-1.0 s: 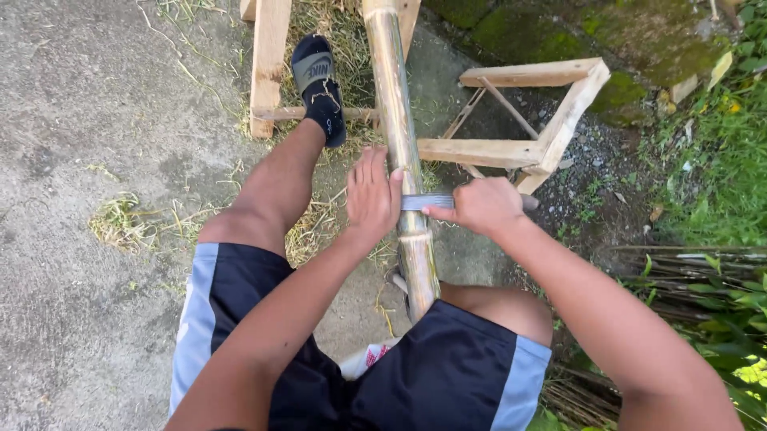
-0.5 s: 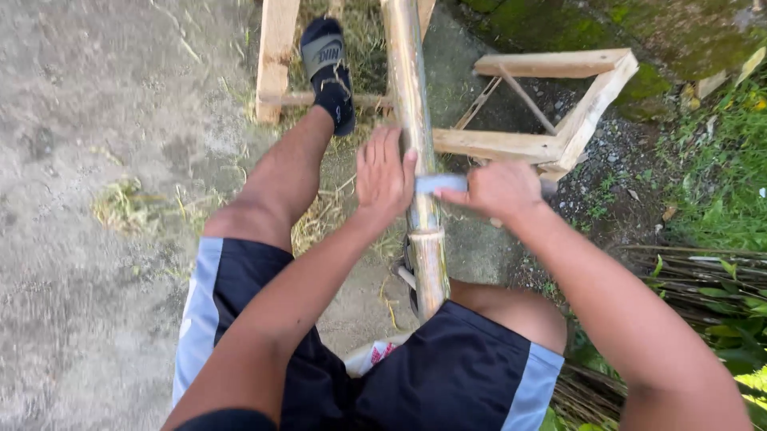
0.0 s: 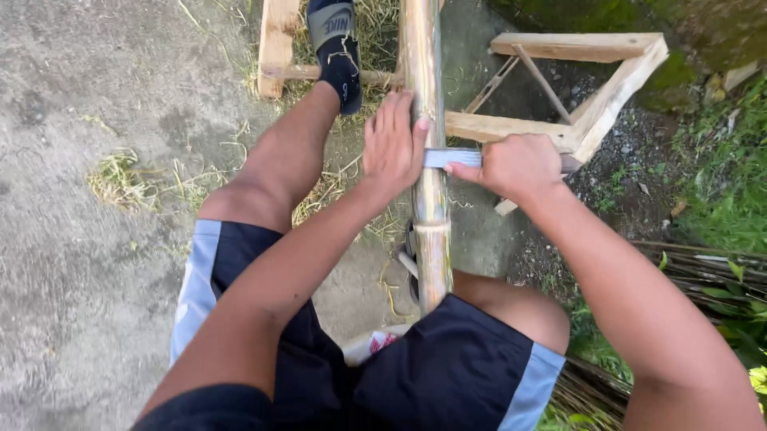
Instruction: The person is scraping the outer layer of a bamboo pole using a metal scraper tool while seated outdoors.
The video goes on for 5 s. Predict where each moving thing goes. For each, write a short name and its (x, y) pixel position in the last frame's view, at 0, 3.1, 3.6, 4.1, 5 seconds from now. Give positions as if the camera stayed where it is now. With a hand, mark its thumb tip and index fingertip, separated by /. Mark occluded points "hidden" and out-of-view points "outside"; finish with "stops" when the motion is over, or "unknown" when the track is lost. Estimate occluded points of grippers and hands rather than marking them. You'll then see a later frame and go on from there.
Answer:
long knife with dark handle: (475, 158) hidden (454, 15) (433, 9) outside

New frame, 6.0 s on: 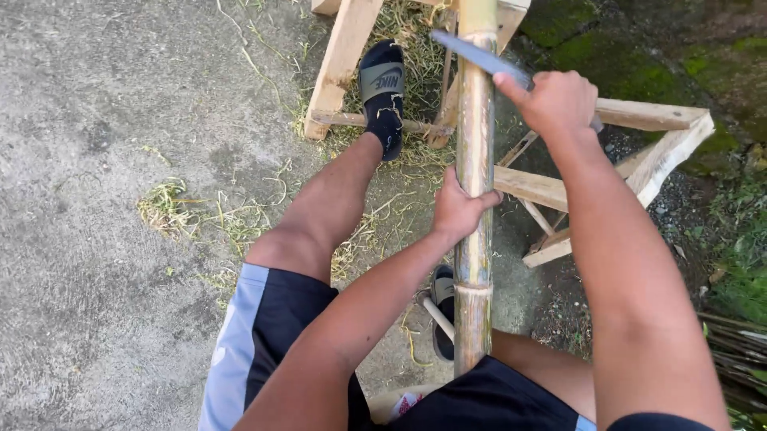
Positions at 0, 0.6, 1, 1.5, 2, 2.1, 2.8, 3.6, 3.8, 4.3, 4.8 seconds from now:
long knife with dark handle: (513, 74) (523, 37) (558, 144) (582, 243) (551, 242) (544, 234) (533, 235) (545, 230) (546, 241) (518, 240) (503, 233)
bamboo pole: (476, 150) (474, 151) (481, 168) (488, 201) (484, 223) (490, 212) (465, 191) (485, 170) (482, 174) (475, 193) (475, 194)
left hand: (499, 198)/(468, 172) (498, 197)/(467, 167) (504, 204)/(473, 180) (472, 381)/(452, 321) (462, 379)/(485, 337) (460, 380)/(486, 338) (451, 285)/(437, 232) (490, 270)/(444, 196) (491, 259)/(440, 195) (476, 283)/(471, 218) (477, 265)/(453, 203)
right hand: (498, 78)/(538, 104) (514, 45)/(530, 85) (552, 153)/(544, 193) (569, 239)/(562, 254) (551, 227)/(543, 239) (543, 221)/(536, 234) (513, 238)/(505, 247) (519, 251)/(519, 262) (523, 260)/(526, 271) (498, 266)/(513, 269) (487, 256)/(500, 261)

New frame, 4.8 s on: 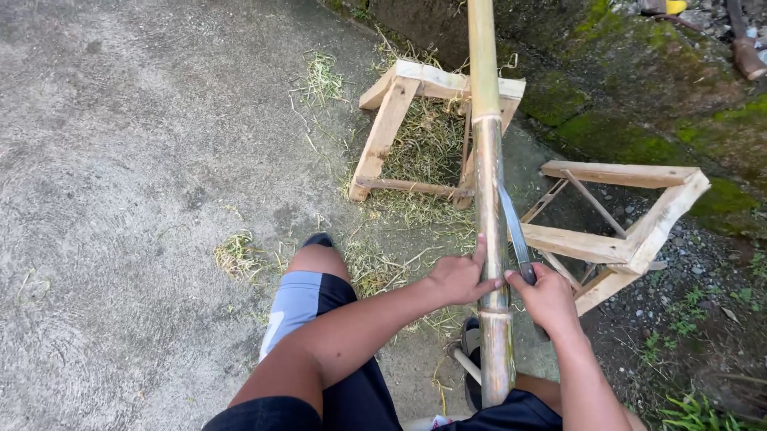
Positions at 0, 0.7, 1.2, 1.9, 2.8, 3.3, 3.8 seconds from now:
long knife with dark handle: (521, 254) (520, 252) (517, 250) (517, 256) (514, 257) (568, 233) (563, 243)
bamboo pole: (490, 210) (491, 207) (491, 207) (491, 207) (491, 207) (491, 207) (522, 203)
left hand: (501, 283)/(475, 232) (489, 258)/(482, 246) (480, 272)/(485, 234) (485, 276)/(484, 229) (483, 281)/(483, 233) (475, 259)/(471, 249) (502, 281)/(490, 255)
right hand: (509, 274)/(522, 281) (507, 273)/(520, 283) (504, 273)/(517, 280) (505, 279)/(515, 283) (502, 278)/(511, 280) (538, 260)/(542, 266) (549, 266)/(562, 270)

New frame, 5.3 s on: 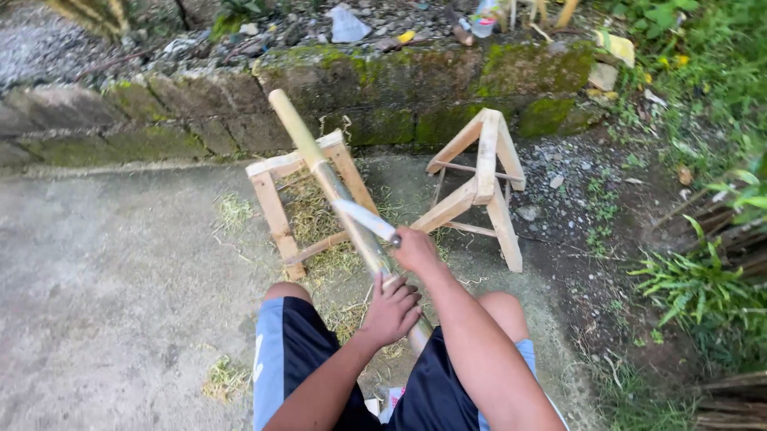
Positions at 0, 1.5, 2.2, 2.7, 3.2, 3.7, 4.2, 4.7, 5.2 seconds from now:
long knife with dark handle: (383, 231) (418, 277) (423, 278) (424, 280) (421, 277) (421, 276) (413, 273) (408, 262) (402, 248)
left hand: (420, 314)/(420, 301) (386, 284)/(380, 255) (376, 259)/(365, 250) (371, 259)/(363, 253) (369, 259)/(368, 258) (368, 258)/(368, 258) (363, 252)/(366, 255) (357, 247)/(356, 240) (349, 230)/(351, 228)
right hand: (398, 248)/(396, 236) (439, 286)/(431, 275) (406, 294)/(448, 284) (407, 292)/(450, 283) (406, 290)/(450, 281) (407, 292)/(450, 281) (401, 284)/(439, 276) (395, 277)/(436, 266) (389, 261)/(426, 254)

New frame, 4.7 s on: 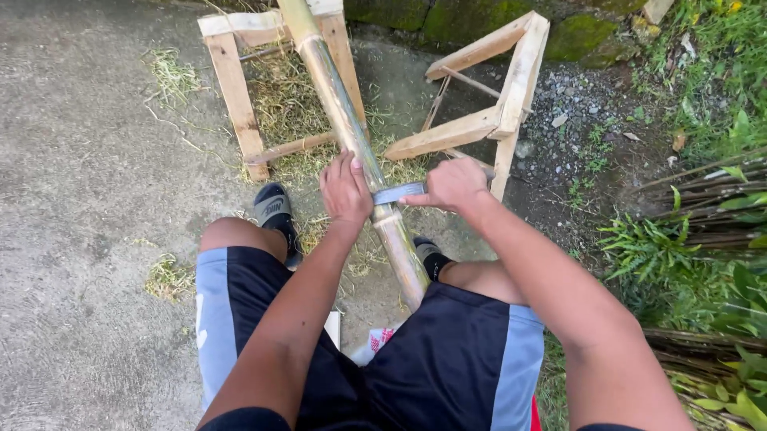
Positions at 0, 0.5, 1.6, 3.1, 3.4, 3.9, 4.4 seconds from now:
long knife with dark handle: (417, 189) (411, 170) (352, 45) (400, 158) (402, 165) (389, 151) (367, 97)
left hand: (355, 163)/(352, 153) (345, 140)/(346, 136) (289, 10)/(288, 20) (336, 140)/(331, 131) (334, 138)/(330, 129) (322, 125)/(316, 115) (300, 68)/(299, 62)
right hand: (402, 207)/(448, 197) (394, 186)/(438, 179) (333, 60)/(376, 55) (385, 178)/(431, 168) (383, 181)/(427, 171) (374, 167)/(417, 155) (351, 116)/(398, 108)

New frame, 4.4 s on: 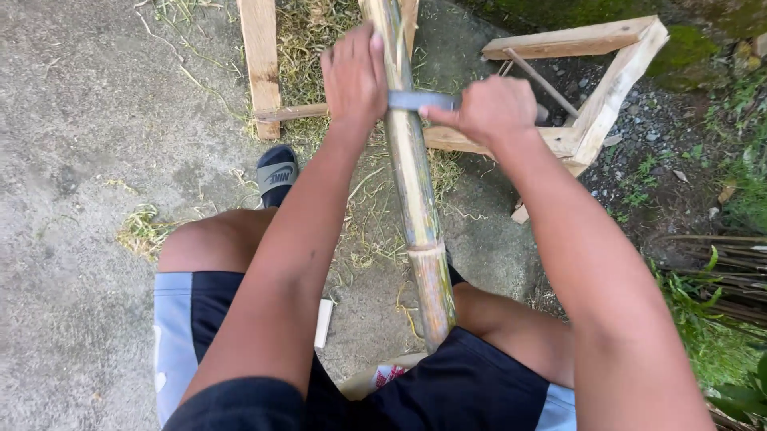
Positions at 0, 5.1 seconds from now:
long knife with dark handle: (448, 103) (477, 2)
right hand: (422, 124)/(480, 125) outside/(480, 58)

